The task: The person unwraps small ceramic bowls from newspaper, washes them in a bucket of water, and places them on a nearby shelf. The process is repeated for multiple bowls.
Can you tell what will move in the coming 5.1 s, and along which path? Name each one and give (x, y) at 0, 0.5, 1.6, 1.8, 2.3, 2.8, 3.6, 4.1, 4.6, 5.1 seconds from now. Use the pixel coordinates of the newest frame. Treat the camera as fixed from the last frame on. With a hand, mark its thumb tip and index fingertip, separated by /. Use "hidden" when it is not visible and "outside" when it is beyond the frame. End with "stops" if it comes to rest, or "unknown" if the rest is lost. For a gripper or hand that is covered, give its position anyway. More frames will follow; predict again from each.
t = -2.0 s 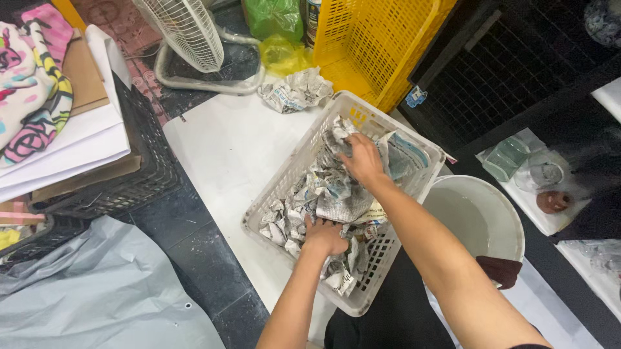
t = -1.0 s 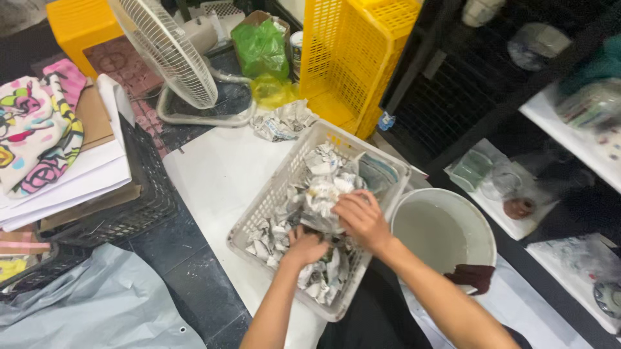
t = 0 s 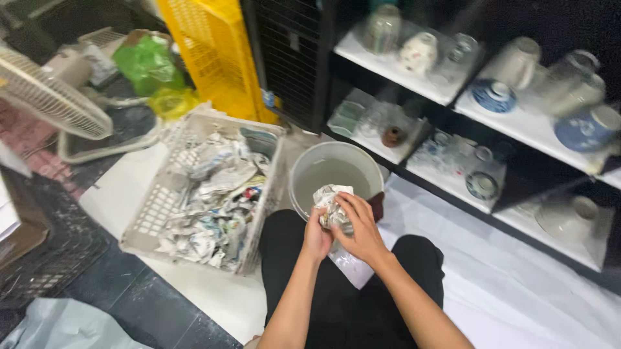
crumpled newspaper wrapper: (333, 205) (344, 214) (341, 214) (338, 214) (342, 211) (355, 223) (357, 230) (355, 233) (336, 224) (349, 226)
left hand: (322, 208)/(329, 198) (331, 210)/(337, 203) (341, 224)/(332, 201) (335, 222)/(335, 202) (338, 213)/(337, 200) (358, 227)/(352, 193) (347, 244)/(347, 207) (345, 229)/(345, 224) (305, 211)/(317, 211) (337, 222)/(339, 217)
right hand: (335, 229)/(338, 199) (354, 230)/(359, 217) (359, 216)/(364, 201) (353, 228)/(356, 211) (353, 250)/(355, 235) (361, 221)/(365, 211) (364, 225)/(364, 226) (362, 242)/(364, 220) (362, 241)/(360, 222) (363, 233)/(361, 220)

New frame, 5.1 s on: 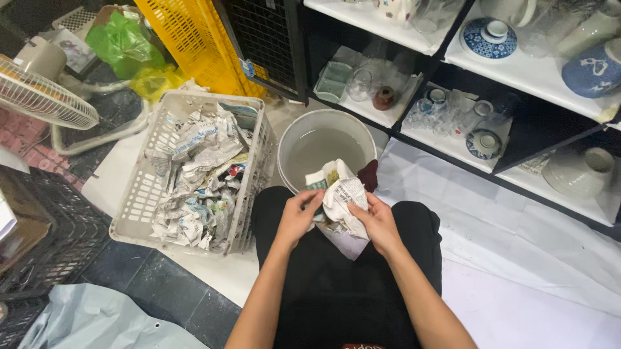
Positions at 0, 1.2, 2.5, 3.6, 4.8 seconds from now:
crumpled newspaper wrapper: (338, 199) (220, 159) (211, 170) stops
small dark striped ceramic lid with white inside: hidden (286, 214) (340, 175) (330, 173) (326, 180)
left hand: (322, 195)/(325, 190) (271, 213)/(278, 216) (323, 172)/(325, 178) (328, 175)/(322, 181) (327, 179)/(323, 182)
right hand: (350, 204)/(349, 191) (243, 173)/(234, 166) (347, 176)/(346, 174) (330, 177)/(333, 169) (331, 175)/(336, 169)

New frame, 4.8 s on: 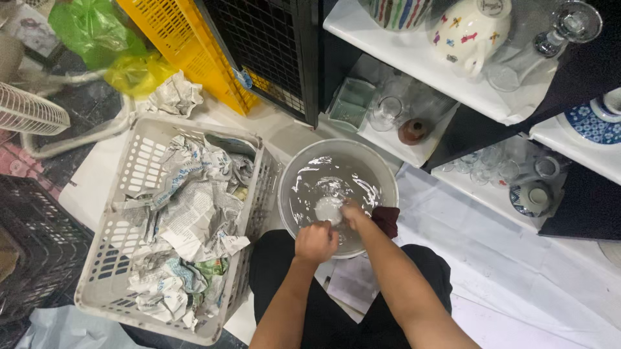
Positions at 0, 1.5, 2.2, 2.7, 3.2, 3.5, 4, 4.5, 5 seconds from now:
small dark striped ceramic lid with white inside: (331, 209) (335, 223) (335, 219) (337, 216) (333, 218) (335, 218) (335, 223) stops
left hand: (335, 232)/(330, 233) (326, 217)/(321, 211) (324, 219)/(321, 208) (322, 219)/(320, 208) (319, 218)/(317, 206) (340, 226)/(320, 205) (325, 214)/(320, 213) (327, 216)/(320, 215) (333, 230)/(325, 207)
right hand: (337, 206)/(342, 196) (346, 215)/(343, 205) (342, 224)/(343, 207) (342, 238)/(329, 228) (340, 221)/(346, 202) (346, 213)/(349, 204) (346, 216)/(344, 204) (345, 215)/(342, 206) (349, 210)/(351, 207)

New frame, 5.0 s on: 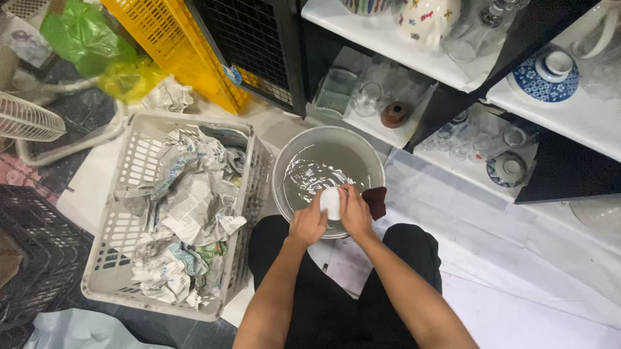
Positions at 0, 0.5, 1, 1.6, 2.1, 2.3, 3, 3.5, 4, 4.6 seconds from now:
small dark striped ceramic lid with white inside: (331, 203) (329, 205) (330, 206) (325, 204) (324, 201) (325, 201) (331, 200) (328, 194) (329, 191) (337, 176)
left hand: (326, 210)/(318, 189) (320, 197)/(315, 197) (324, 205)/(318, 192) (319, 213)/(322, 194) (318, 215)/(320, 200) (320, 214)/(319, 198) (315, 208)/(319, 189) (317, 207)/(320, 195) (318, 201)/(317, 191) (313, 174)/(325, 171)
right hand: (340, 189)/(342, 187) (334, 197)/(335, 189) (330, 201)/(333, 197) (332, 210)/(334, 203) (334, 211)/(333, 202) (335, 210)/(331, 198) (336, 202)/(339, 187) (332, 202)/(334, 194) (338, 190)/(335, 182) (350, 196)/(333, 180)

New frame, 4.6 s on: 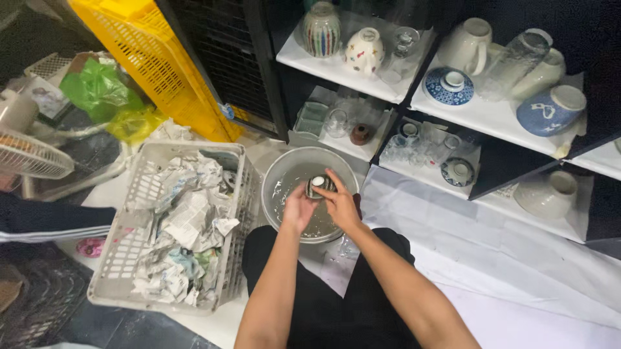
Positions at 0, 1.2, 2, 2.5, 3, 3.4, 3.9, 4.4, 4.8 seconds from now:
small dark striped ceramic lid with white inside: (319, 186) (315, 186) (325, 203) (315, 199) (322, 204) (320, 204) (312, 200) (319, 170) (326, 190)
left hand: (300, 186)/(310, 185) (303, 185)/(307, 180) (317, 199)/(317, 193) (302, 197)/(305, 193) (309, 194)/(314, 194) (307, 193)/(313, 196) (297, 190)/(304, 192) (301, 184)/(298, 177) (301, 199)/(292, 185)
right hand: (331, 201)/(314, 186) (333, 179)/(323, 182) (321, 184)/(322, 186) (321, 188)/(318, 191) (327, 186)/(321, 190) (322, 187)/(321, 194) (318, 193)/(318, 191) (323, 184)/(326, 174) (322, 200)/(327, 189)

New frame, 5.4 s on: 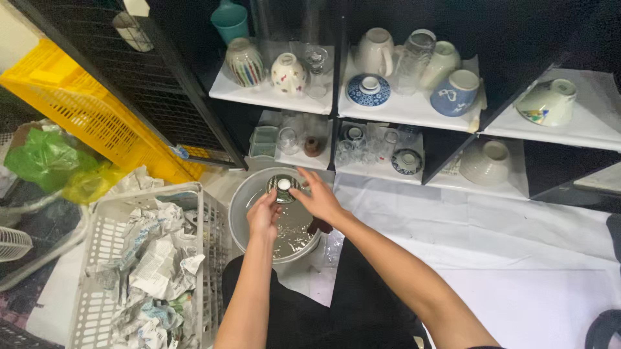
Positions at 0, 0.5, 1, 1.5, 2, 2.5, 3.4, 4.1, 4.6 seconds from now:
small dark striped ceramic lid with white inside: (283, 188) (329, 160) (387, 75) (386, 28) (379, 33) (370, 42) (381, 26) hidden hidden
left hand: (274, 191)/(276, 189) (311, 162)/(313, 159) (351, 109)/(361, 102) (365, 146)/(374, 114) (363, 149)/(376, 113) (366, 154)/(377, 113) (353, 156)/(353, 135) (199, 255)/(176, 239) (182, 248)/(183, 244)
right hand: (291, 194)/(297, 172) (327, 187)/(332, 145) (371, 108)/(398, 54) (369, 50)/(393, 21) (359, 54)/(378, 36) (357, 59)/(378, 38) (339, 119)/(338, 112) (234, 232)/(228, 216) (198, 275)/(164, 251)

